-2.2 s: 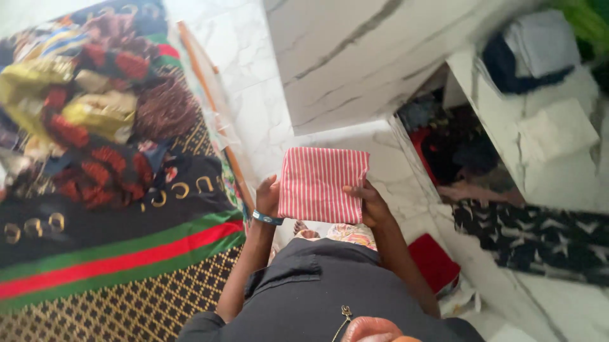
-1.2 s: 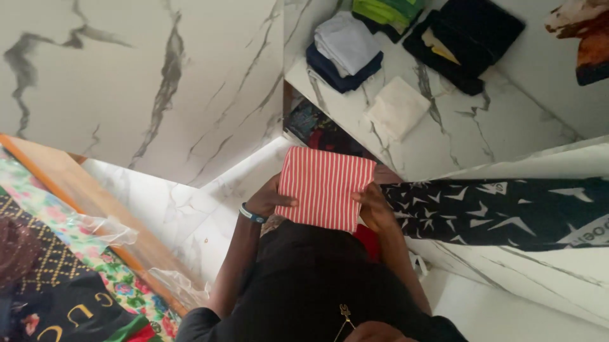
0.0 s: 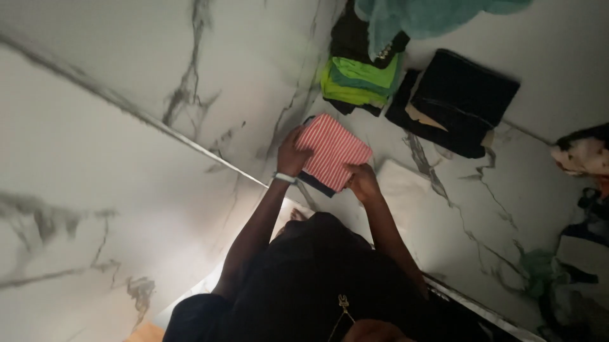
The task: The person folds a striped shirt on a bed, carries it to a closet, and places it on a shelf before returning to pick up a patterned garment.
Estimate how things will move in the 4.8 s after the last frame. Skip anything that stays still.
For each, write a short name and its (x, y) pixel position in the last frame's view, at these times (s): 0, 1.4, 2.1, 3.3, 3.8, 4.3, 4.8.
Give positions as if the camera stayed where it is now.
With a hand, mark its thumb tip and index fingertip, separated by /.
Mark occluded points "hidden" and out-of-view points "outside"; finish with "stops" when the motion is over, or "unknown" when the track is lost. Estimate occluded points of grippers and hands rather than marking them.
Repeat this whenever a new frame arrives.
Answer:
folded red and white striped shirt: (332, 151) (320, 146) (328, 141) (363, 89) stops
left hand: (312, 151)/(303, 126) (345, 157)/(333, 128) (328, 158)/(313, 131) (331, 207)/(324, 168) (323, 225)/(314, 202) (315, 243)/(296, 231) (319, 253)/(302, 243)
right hand: (348, 163)/(345, 157) (358, 157)/(344, 162) (362, 145)/(374, 134) (324, 189)/(322, 175) (317, 223)/(311, 217) (312, 248)/(301, 245) (318, 256)/(308, 256)

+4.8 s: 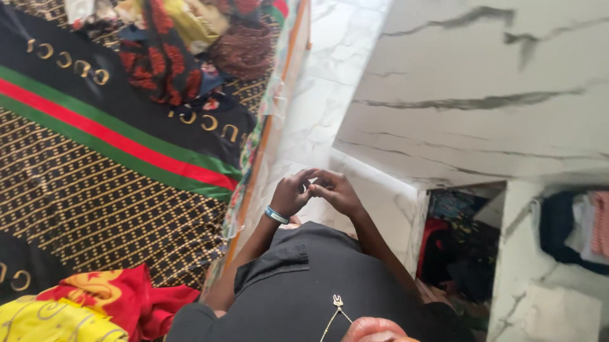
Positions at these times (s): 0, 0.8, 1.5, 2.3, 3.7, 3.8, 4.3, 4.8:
red and black patterned garment: (164, 59) (164, 59) (164, 59) (318, 117) (357, 152) (360, 153) (355, 161) (312, 175)
left hand: (314, 188)/(317, 169) (338, 193)/(332, 175) (342, 203)/(331, 188) (331, 193)/(315, 187) (351, 202)/(347, 185) (351, 200)/(344, 188) (314, 184)/(321, 183) (256, 203)/(250, 182)
right hand: (312, 187)/(308, 179) (332, 196)/(327, 189) (338, 206)/(331, 202) (320, 169)/(321, 171) (351, 118)/(346, 120) (356, 109)/(353, 116) (361, 133)/(357, 126) (389, 200)/(361, 178)

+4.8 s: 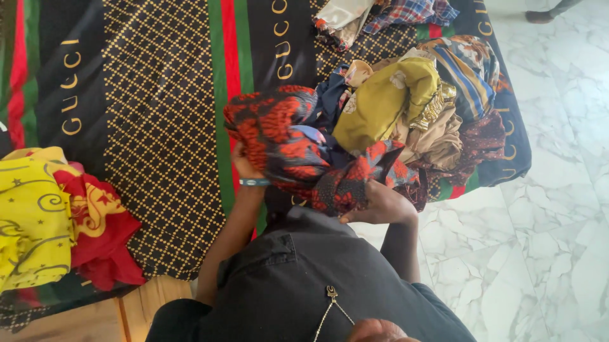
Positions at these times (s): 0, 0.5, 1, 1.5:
red and black patterned garment: (304, 157) (288, 139) (342, 150) (304, 183)
navy floral garment: (330, 101) (341, 101) (355, 88) (374, 87)
left hand: (244, 142)/(252, 122) (191, 153)/(197, 124) (279, 152)/(292, 154) (239, 188)/(240, 193)
right hand: (346, 225)/(340, 191) (460, 131)/(444, 106) (353, 195)/(344, 181) (355, 119)/(361, 81)

